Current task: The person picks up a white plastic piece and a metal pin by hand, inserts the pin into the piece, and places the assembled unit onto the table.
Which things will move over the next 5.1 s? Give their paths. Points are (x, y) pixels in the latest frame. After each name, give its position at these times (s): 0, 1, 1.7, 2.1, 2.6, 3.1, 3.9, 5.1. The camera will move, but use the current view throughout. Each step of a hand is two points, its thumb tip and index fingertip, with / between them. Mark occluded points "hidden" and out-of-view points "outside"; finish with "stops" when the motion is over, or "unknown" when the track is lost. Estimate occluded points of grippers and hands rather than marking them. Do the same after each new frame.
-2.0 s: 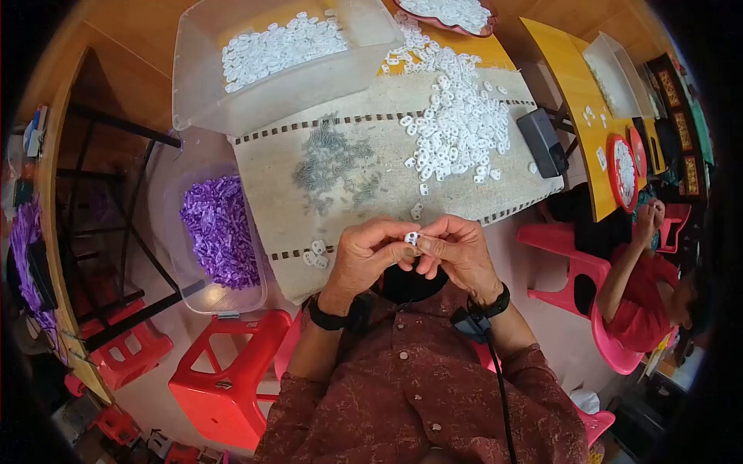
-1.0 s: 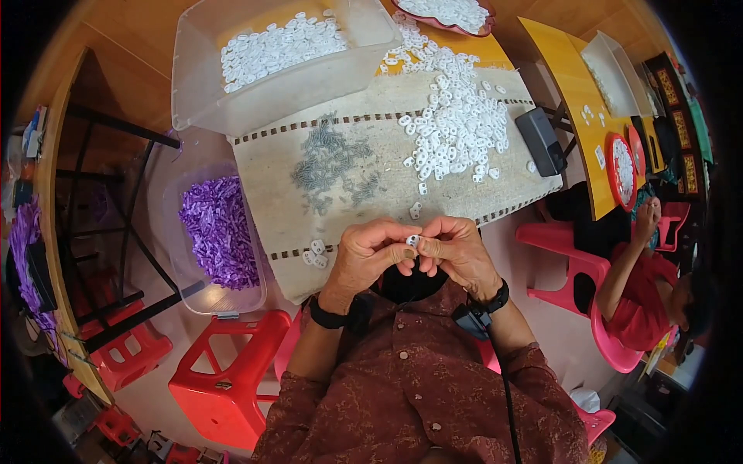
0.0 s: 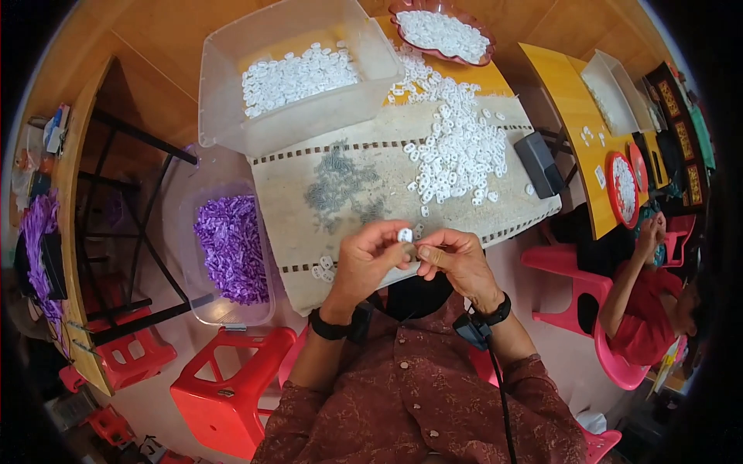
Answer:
small white plastic insert: hidden hidden (442, 216) (426, 233) (422, 237) (422, 238) (420, 241) (411, 247)
left hand: (405, 246)/(407, 226) (367, 205)/(365, 193) (337, 230)/(339, 223) (348, 223)/(351, 213) (344, 223)/(340, 221) (346, 232)/(347, 226) (344, 235)/(347, 229) (397, 243)/(398, 236)
right hand: (425, 250)/(419, 247) (435, 224)/(421, 206) (449, 221)/(447, 212) (433, 235)/(427, 230) (427, 240)/(421, 236) (427, 240)/(421, 237) (425, 245)/(419, 239) (417, 250)/(413, 246)

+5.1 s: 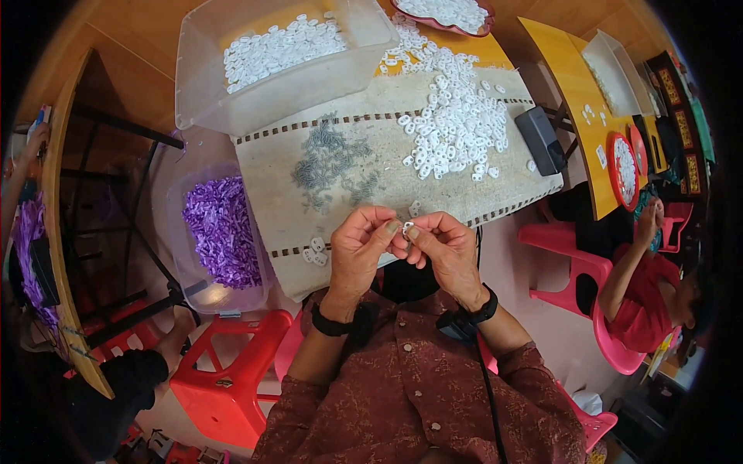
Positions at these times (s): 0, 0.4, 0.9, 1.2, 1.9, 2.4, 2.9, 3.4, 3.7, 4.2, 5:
small white plastic insert: (407, 227) (409, 227) (408, 226) (412, 221) (435, 210) (439, 211) (436, 214) (428, 217) (421, 218) stops
white oval plastic piece: hidden hidden hidden hidden hidden (422, 178) (411, 209) (406, 214) (404, 219) stops
left hand: (392, 224)/(393, 215) (394, 226)/(395, 217) (398, 228)/(398, 222) (402, 223)/(402, 215) (418, 177)/(418, 165) (421, 186)/(418, 175) (407, 216)/(413, 196) (406, 225)/(410, 204) (400, 220)/(408, 212) (400, 226)/(404, 205) (404, 234)/(407, 209)
right hand: (414, 231)/(410, 226) (415, 231)/(411, 228) (412, 233)/(410, 231) (418, 227)/(414, 226) (440, 215)/(437, 213) (444, 217)/(441, 214) (441, 220)/(438, 215) (434, 221)/(430, 217) (427, 224)/(424, 219) stops

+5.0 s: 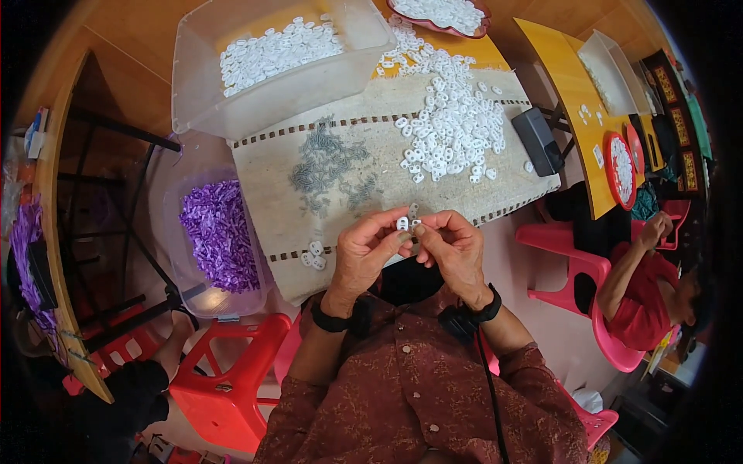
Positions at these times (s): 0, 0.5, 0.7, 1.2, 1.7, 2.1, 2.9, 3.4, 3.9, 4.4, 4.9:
white oval plastic piece: (403, 224) (405, 224) (409, 225) (407, 229) (406, 229) (404, 232) (404, 237) (407, 237) (404, 246) (386, 197) hidden
left hand: (403, 236)/(405, 211) (404, 235)/(409, 213) (406, 237)/(412, 215) (405, 239)/(412, 219) (406, 238)/(411, 221) (404, 240)/(409, 223) (402, 246)/(409, 229) (404, 247)/(410, 230) (403, 254)/(411, 241) (386, 207)/(387, 184) (294, 66)/(278, 57)

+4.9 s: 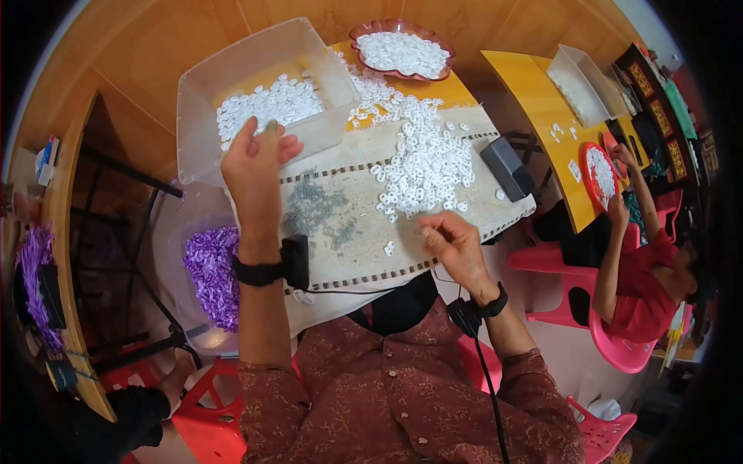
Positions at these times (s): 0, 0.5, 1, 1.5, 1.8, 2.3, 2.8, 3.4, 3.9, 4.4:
pile of white plastic pieces: (424, 166) (421, 168) (423, 190) (423, 205) (418, 202) (415, 201) (417, 200) (422, 199) (434, 207) (431, 207)
left hand: (276, 129)/(263, 120) (390, 179)/(395, 146) (399, 187)/(418, 162) (395, 200)/(415, 176) (404, 138)/(409, 123) (400, 113)/(407, 99) (403, 149)/(417, 142) (407, 148)/(423, 136) (419, 185)/(426, 182) (436, 159)/(439, 155)
right hand: (425, 234)/(421, 227) (454, 179)/(441, 143) (441, 194)/(427, 165) (446, 201)/(429, 172) (456, 149)/(444, 121) (440, 128)/(429, 101) (437, 154)/(426, 137) (448, 134)/(437, 126) (443, 118)/(440, 116) (452, 112)/(447, 108)

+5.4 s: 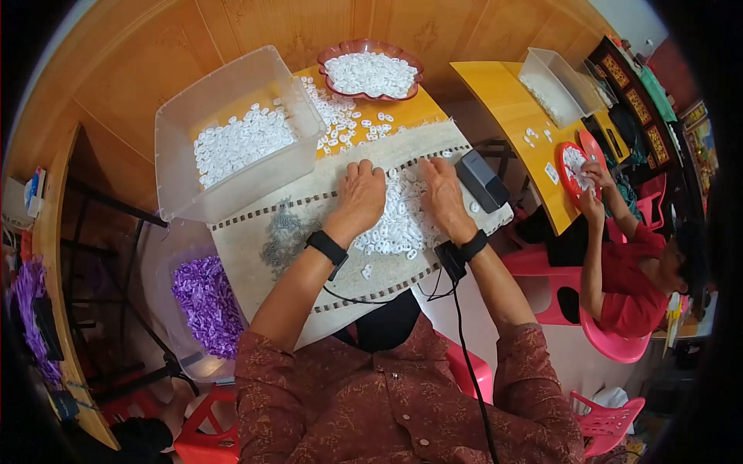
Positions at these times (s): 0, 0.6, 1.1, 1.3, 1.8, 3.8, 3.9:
left hand: (373, 190)/(379, 181) (376, 213)/(391, 194) (379, 263)/(386, 242) (378, 279)/(372, 260) (365, 265)/(362, 250) (386, 305)/(385, 302) (386, 305)/(385, 302)
right hand: (430, 187)/(421, 165) (433, 168)/(434, 156) (443, 207)/(435, 178) (458, 228)/(452, 197) (434, 224)/(425, 192) (425, 278)/(426, 274) (425, 279)/(426, 275)

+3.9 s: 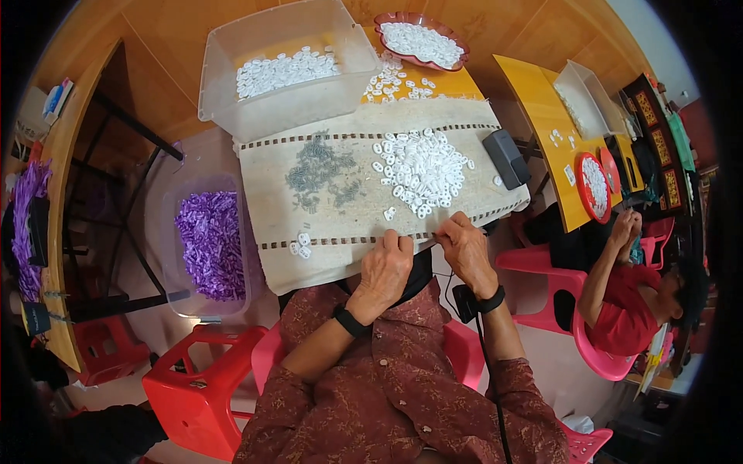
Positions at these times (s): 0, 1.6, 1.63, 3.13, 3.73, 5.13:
small white plastic insert: (389, 213) (392, 213) (392, 212) (384, 232) stops
left hand: (400, 255)/(400, 250) (311, 250)/(304, 236) (311, 251)/(303, 234) (380, 235)/(383, 237) (378, 239)/(382, 241) (326, 212)/(327, 205)
right hand: (442, 237)/(444, 233) (404, 216)/(401, 209) (404, 216)/(401, 209) (391, 236)/(387, 230) (392, 240)/(386, 230) (386, 236)/(383, 235)

